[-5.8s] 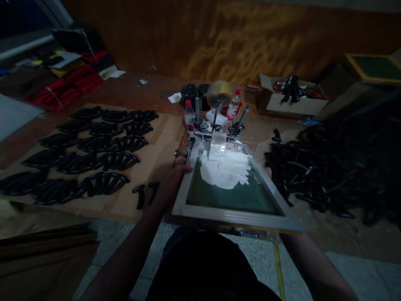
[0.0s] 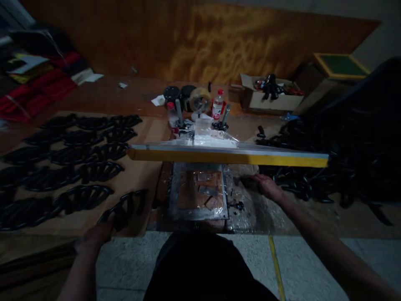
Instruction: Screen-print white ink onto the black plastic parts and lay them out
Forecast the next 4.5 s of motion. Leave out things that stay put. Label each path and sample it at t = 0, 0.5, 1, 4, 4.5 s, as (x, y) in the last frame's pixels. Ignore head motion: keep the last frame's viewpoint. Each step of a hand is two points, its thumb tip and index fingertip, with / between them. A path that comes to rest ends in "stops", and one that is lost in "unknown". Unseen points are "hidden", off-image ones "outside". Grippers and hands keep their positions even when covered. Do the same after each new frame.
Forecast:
aluminium screen-printing frame with green mesh: (219, 150) (224, 149) (215, 185) (221, 143) (221, 143)
black plastic handle: (249, 181) (203, 180) hidden hidden hidden
fan-shaped set of black plastic handles: (133, 203) (133, 203) (133, 203) (108, 204) (107, 202)
right hand: (256, 184)/(246, 179) (211, 183)/(203, 176) unknown

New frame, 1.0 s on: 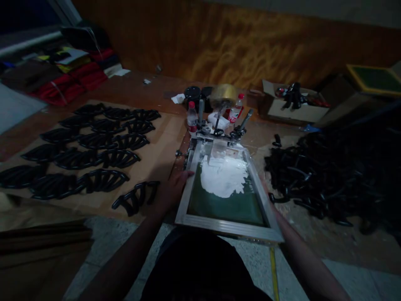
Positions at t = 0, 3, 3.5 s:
aluminium screen-printing frame with green mesh: (224, 188) (238, 147) (238, 147)
fan-shaped set of black plastic handles: (142, 194) (125, 189) (124, 187)
left hand: (187, 172)/(193, 171) (124, 200)/(118, 204) (138, 195)/(137, 190)

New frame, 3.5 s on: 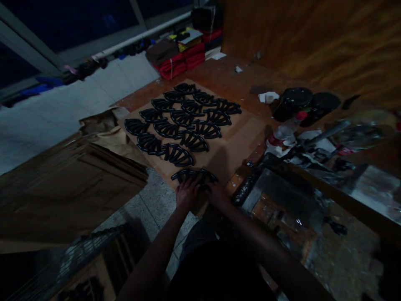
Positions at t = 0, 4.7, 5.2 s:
right hand: (207, 191)/(205, 185) outside outside

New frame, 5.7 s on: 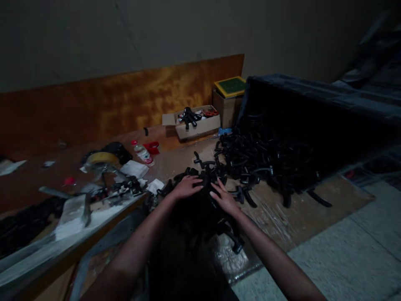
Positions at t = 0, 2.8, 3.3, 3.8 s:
aluminium screen-printing frame with green mesh: (69, 240) (87, 238) (106, 269) (134, 258)
ink-stained squeegee: (74, 213) (74, 213) (74, 213) (76, 288)
loose heap of black plastic handles: (200, 201) (149, 231) stops
left hand: (201, 187)/(203, 182) outside outside/(33, 288) (72, 294)/(84, 273)
right hand: (211, 192)/(210, 184) (121, 269)/(109, 269) (141, 223)/(148, 217) (108, 272)/(109, 270)

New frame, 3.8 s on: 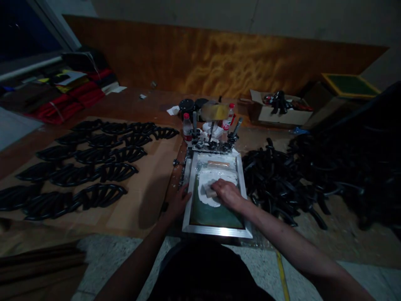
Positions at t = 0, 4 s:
ink-stained squeegee: (211, 190) (218, 138)
right hand: (218, 192)/(214, 191) (245, 167)/(245, 158)

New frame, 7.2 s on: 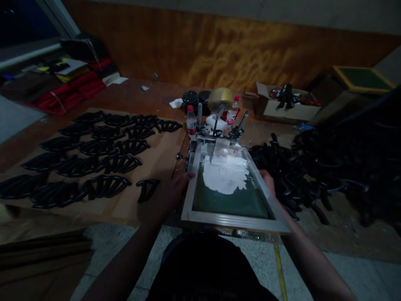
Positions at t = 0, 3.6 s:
ink-stained squeegee: (221, 151) (220, 160)
left hand: (186, 174)/(193, 173) (194, 191)/(192, 181)
right hand: (257, 168)/(251, 169) (228, 162)/(230, 149)

